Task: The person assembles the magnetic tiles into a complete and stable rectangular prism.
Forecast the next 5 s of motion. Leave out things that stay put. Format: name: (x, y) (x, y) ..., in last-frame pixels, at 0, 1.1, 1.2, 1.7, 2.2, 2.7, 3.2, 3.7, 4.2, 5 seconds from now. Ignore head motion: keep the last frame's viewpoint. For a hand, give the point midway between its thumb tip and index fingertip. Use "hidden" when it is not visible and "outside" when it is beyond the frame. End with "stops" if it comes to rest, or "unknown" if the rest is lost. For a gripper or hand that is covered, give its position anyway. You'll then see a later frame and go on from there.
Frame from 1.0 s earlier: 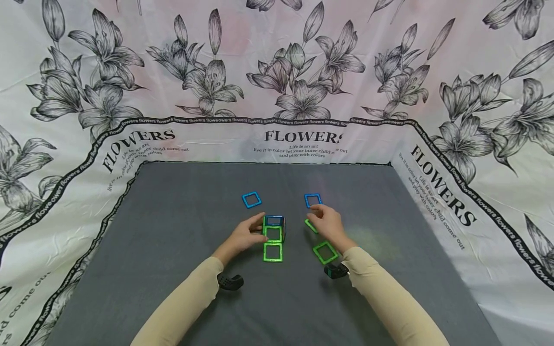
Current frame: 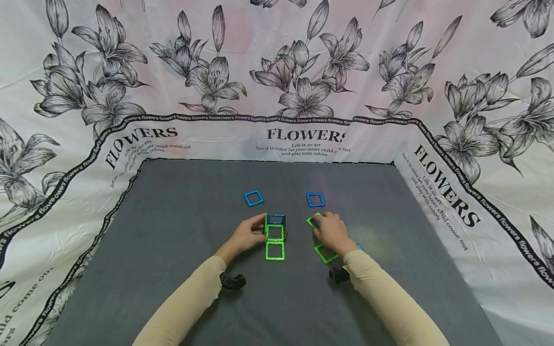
green square magnetic tile: (317, 222) (294, 211) (288, 212) (277, 220) stops
right hand: (317, 222) (296, 213) (290, 215) (280, 225) (280, 229) (280, 229) (278, 223) (287, 222) stops

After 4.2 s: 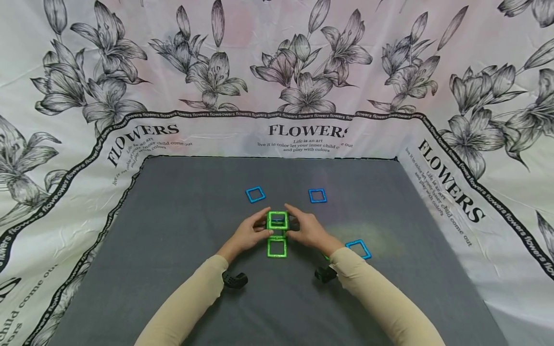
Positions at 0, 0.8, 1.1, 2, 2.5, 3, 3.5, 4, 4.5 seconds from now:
left hand: (275, 218) (276, 218) (275, 219) (274, 210) (279, 211) (270, 219) (267, 231) stops
right hand: (290, 218) (289, 219) (289, 220) (293, 237) (285, 256) (297, 244) (301, 231) (302, 222) (316, 191)

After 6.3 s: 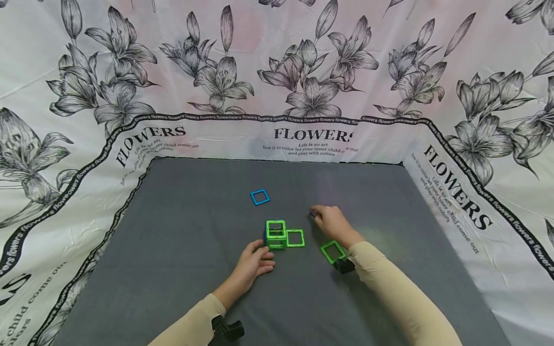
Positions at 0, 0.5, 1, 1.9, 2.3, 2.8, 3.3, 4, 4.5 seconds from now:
green square magnetic tile: (276, 229) (276, 228) (276, 227) (277, 220) (282, 215) (290, 214) stops
blue square magnetic tile: (314, 215) (295, 217) (294, 220) (298, 230) (299, 231) (297, 238) stops
left hand: (269, 243) (269, 240) (268, 239) (264, 229) (268, 219) (280, 214) (282, 215) (267, 197) (274, 197)
right hand: (317, 211) (299, 213) (295, 217) (300, 223) (303, 225) (304, 226) stops

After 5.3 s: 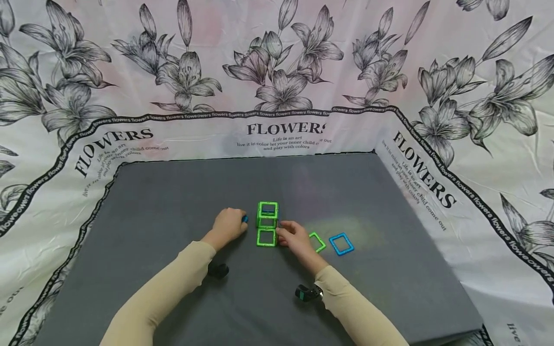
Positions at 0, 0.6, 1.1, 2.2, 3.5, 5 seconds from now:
blue square magnetic tile: (245, 220) (252, 230) (254, 233) (255, 233) stops
left hand: (249, 222) (257, 226) (259, 224) (261, 221) (261, 220) (262, 225)
right hand: (283, 226) (282, 225) (282, 225) (282, 225) (282, 225) (304, 227)

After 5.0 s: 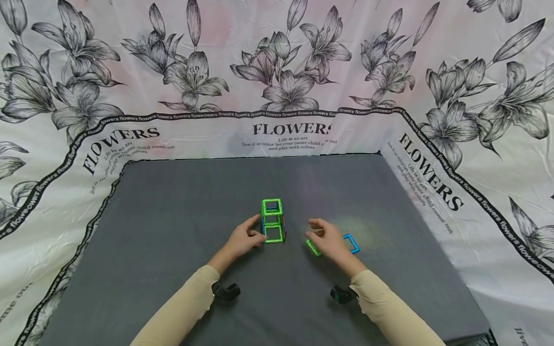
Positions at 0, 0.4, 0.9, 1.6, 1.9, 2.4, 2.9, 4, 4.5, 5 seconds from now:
green square magnetic tile: (318, 245) (317, 245) (317, 245) (311, 237) (296, 217) (274, 222) stops
right hand: (310, 227) (313, 246) (316, 244) (312, 237) (297, 221) (277, 227) (276, 230) (280, 226) (289, 215) (290, 221)

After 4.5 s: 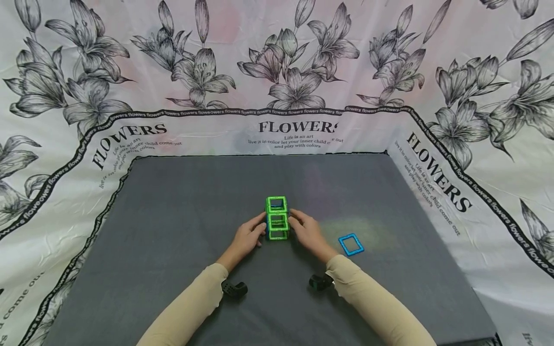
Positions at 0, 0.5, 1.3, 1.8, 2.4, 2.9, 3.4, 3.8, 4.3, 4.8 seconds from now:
left hand: (270, 217) (279, 222) (288, 229) (290, 229) (266, 215) (272, 212) (272, 213) (272, 214) (270, 219) (280, 194)
right hand: (294, 213) (295, 219) (294, 224) (295, 224) (295, 220) (295, 215) (294, 216) (294, 217) (327, 215) (307, 235)

